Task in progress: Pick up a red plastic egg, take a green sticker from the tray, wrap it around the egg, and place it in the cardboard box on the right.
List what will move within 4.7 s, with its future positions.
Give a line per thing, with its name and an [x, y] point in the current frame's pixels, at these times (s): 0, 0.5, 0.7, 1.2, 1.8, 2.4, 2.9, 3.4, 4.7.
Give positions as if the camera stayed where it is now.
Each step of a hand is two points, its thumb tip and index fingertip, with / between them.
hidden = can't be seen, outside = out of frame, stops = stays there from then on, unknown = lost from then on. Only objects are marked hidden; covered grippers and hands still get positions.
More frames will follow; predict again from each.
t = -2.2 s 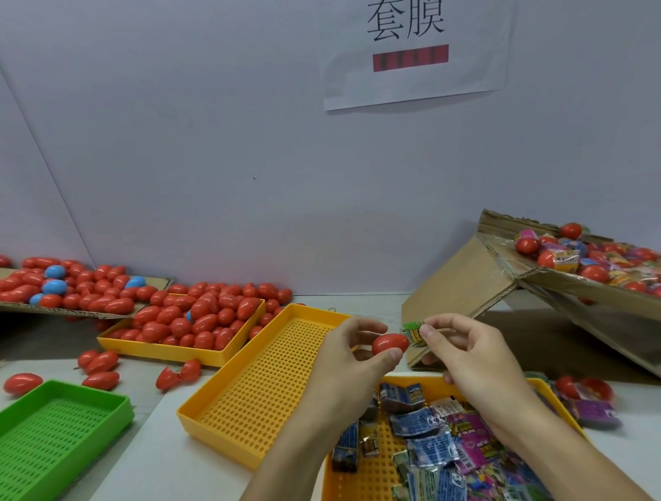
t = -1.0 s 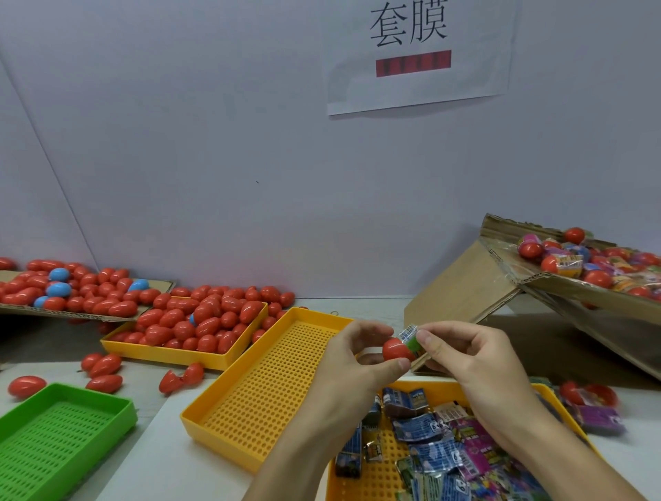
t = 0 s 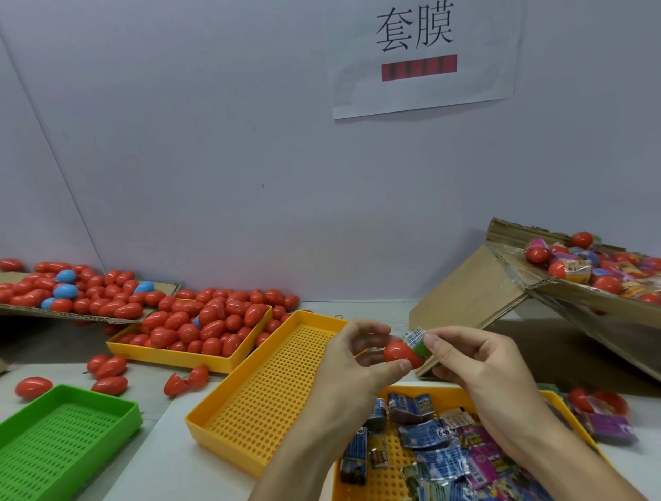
left hand: [413, 366]/[393, 328] [413, 368]/[396, 331] [413, 368]/[401, 333] [407, 346]/[406, 336] [415, 348]/[410, 339] [407, 340]/[402, 336] [402, 338]/[405, 337] [416, 351]/[408, 339] [406, 338]/[403, 335]
right hand: [431, 340]/[416, 335] [429, 343]/[414, 340] [429, 343]/[413, 338] [422, 345]/[407, 342] [421, 345]/[407, 342] [422, 344]/[415, 332] [422, 347]/[415, 338] [424, 346]/[411, 345] [401, 360]/[406, 317]

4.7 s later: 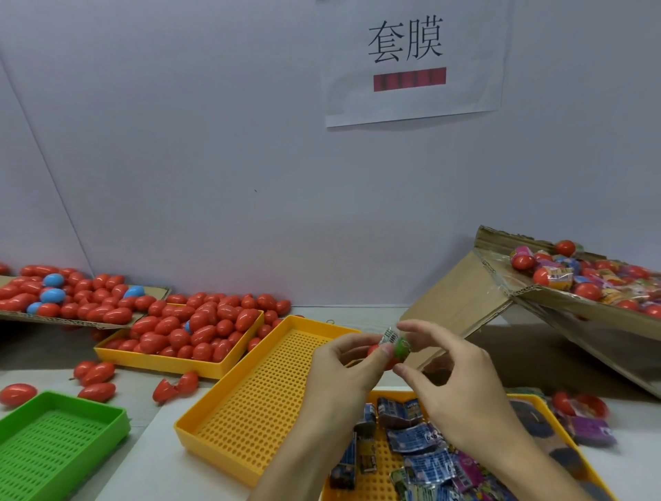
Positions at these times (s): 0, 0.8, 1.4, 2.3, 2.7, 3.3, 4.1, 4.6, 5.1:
green printed sticker sleeve: [395, 344] [393, 342] [406, 353] [391, 340] [387, 337] [407, 344] [397, 344] stops
left hand: [395, 344]/[393, 340] [392, 343]/[389, 337] [416, 362]/[405, 345] [388, 338]/[388, 335] [381, 335]/[380, 331] [409, 342]/[400, 339] [410, 348]/[411, 340] [404, 339]/[406, 333] [408, 342]/[407, 337]
right hand: [390, 365]/[395, 322] [408, 349]/[411, 320] [408, 348]/[412, 320] [393, 364]/[397, 320] [400, 361]/[401, 318] [378, 375]/[395, 311] [381, 380]/[395, 320] [379, 374]/[399, 318] [381, 371]/[403, 314]

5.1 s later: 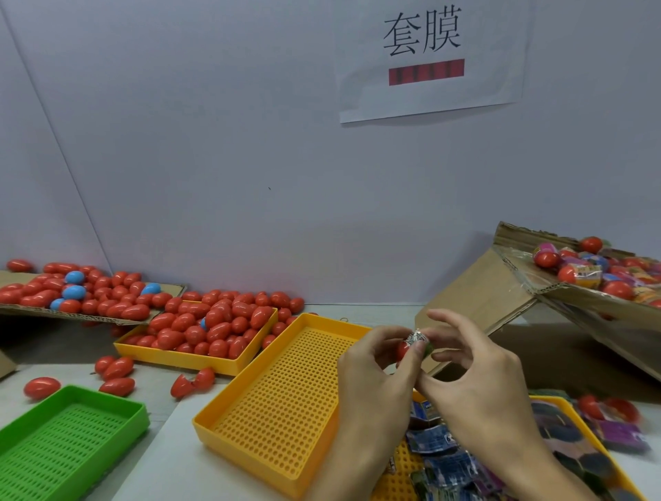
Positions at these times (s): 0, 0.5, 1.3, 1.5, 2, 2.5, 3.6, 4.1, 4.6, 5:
red plastic egg: [410, 350] [412, 353] [410, 344] [414, 348] [414, 351] [409, 360] [406, 360] [409, 363] [413, 368] [414, 370]
left hand: [428, 341]/[427, 336] [413, 337]/[417, 342] [419, 344]/[415, 328] [423, 351]/[411, 330] [414, 348]/[412, 340] [413, 355]/[412, 344] [410, 366]/[409, 348] [415, 369]/[417, 353] [418, 374]/[420, 357] [419, 376]/[416, 356]
right hand: [400, 370]/[423, 313] [397, 373]/[418, 316] [430, 350]/[425, 321] [429, 355]/[424, 327] [421, 367]/[423, 325] [416, 366]/[422, 330] [427, 355]/[427, 331] [425, 362]/[423, 346] [426, 361]/[418, 340] [425, 362]/[416, 345]

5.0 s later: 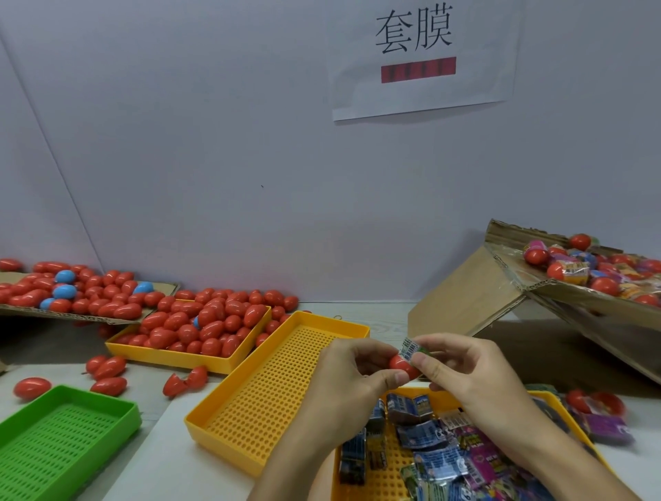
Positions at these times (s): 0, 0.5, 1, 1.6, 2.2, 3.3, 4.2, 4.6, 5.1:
red plastic egg: [405, 367] [403, 367] [406, 357] [399, 352] [393, 348] [405, 344] [405, 352] [408, 356] [394, 367]
green printed sticker sleeve: [412, 351] [415, 350] [408, 344] [396, 348] [385, 351] [399, 351] [406, 357] [410, 357] [398, 360]
left hand: [409, 372]/[407, 353] [412, 345]/[414, 340] [413, 343]/[409, 347] [417, 350]/[419, 356] [410, 344]/[414, 371] [422, 339]/[439, 364] [403, 333]/[434, 353] [407, 332]/[436, 355] [396, 342]/[410, 359]
right hand: [416, 359]/[407, 342] [409, 363]/[397, 340] [395, 370]/[401, 339] [402, 366]/[391, 340] [386, 377]/[389, 332] [391, 372]/[398, 333] [387, 379]/[388, 339] [391, 377]/[390, 336] [380, 381]/[382, 331]

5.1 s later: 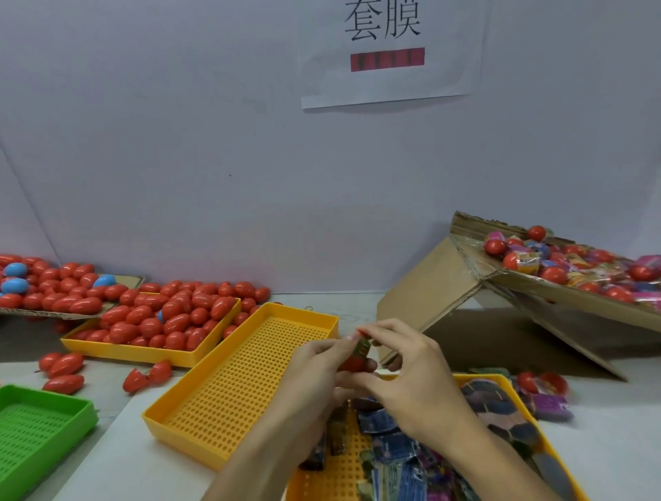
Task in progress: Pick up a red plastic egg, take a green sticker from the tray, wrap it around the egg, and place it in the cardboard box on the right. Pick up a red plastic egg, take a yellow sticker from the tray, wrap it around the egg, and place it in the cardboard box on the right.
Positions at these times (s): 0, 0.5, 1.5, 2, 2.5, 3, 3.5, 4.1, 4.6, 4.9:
red plastic egg: hidden hidden hidden [329, 269] [330, 340] [331, 339] [344, 355] [340, 357] [357, 385] [344, 355]
yellow printed sticker sleeve: hidden hidden hidden hidden hidden hidden [380, 361] [395, 340] [397, 333] [385, 341]
blue printed sticker sleeve: hidden hidden hidden hidden hidden hidden [371, 396] [365, 376] [376, 394] [372, 396]
left hand: [359, 332]/[372, 348] [535, 195]/[502, 220] [282, 300]/[278, 291] [343, 269]/[343, 262] [329, 328]/[340, 323] [332, 327]/[341, 323] [358, 326]/[366, 334] [389, 352]/[372, 370] [404, 389]/[387, 396] [389, 338]/[384, 344]
right hand: [342, 370]/[345, 321] [374, 353]/[367, 360] [360, 361]/[344, 351] [380, 355]/[364, 365] [338, 440]/[361, 407] [353, 422]/[358, 417] [385, 338]/[384, 359] [408, 317]/[401, 323] [407, 311]/[402, 322] [388, 321]/[381, 336]

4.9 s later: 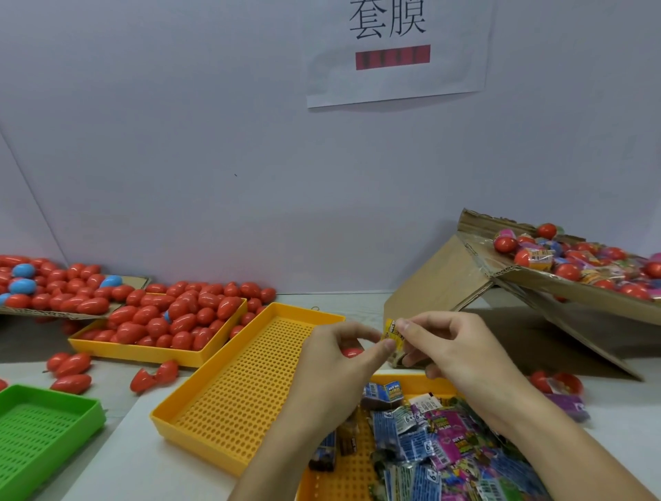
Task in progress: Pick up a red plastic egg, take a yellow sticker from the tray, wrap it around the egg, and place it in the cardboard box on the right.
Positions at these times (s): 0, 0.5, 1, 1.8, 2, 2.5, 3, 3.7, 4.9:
red plastic egg: [352, 353] [350, 352] [347, 351] [353, 355] [361, 389] [352, 389] [351, 381] [350, 372] [372, 338]
yellow printed sticker sleeve: [393, 339] [397, 340] [394, 343] [396, 350] [402, 356] [391, 366] [395, 359] [379, 369] [401, 325]
left hand: [398, 336]/[393, 342] [392, 332]/[400, 354] [389, 333]/[398, 358] [393, 346]/[391, 360] [401, 363]/[395, 378] [391, 369]/[385, 380] [386, 357]/[385, 371] [373, 342]/[379, 361] [371, 318]/[380, 330]
right hand: [397, 319]/[390, 334] [402, 310]/[382, 308] [397, 351]/[388, 296] [398, 343]/[380, 297] [386, 358]/[372, 296] [394, 366]/[376, 307] [398, 336]/[382, 300] [370, 352]/[362, 368] [406, 316]/[397, 321]

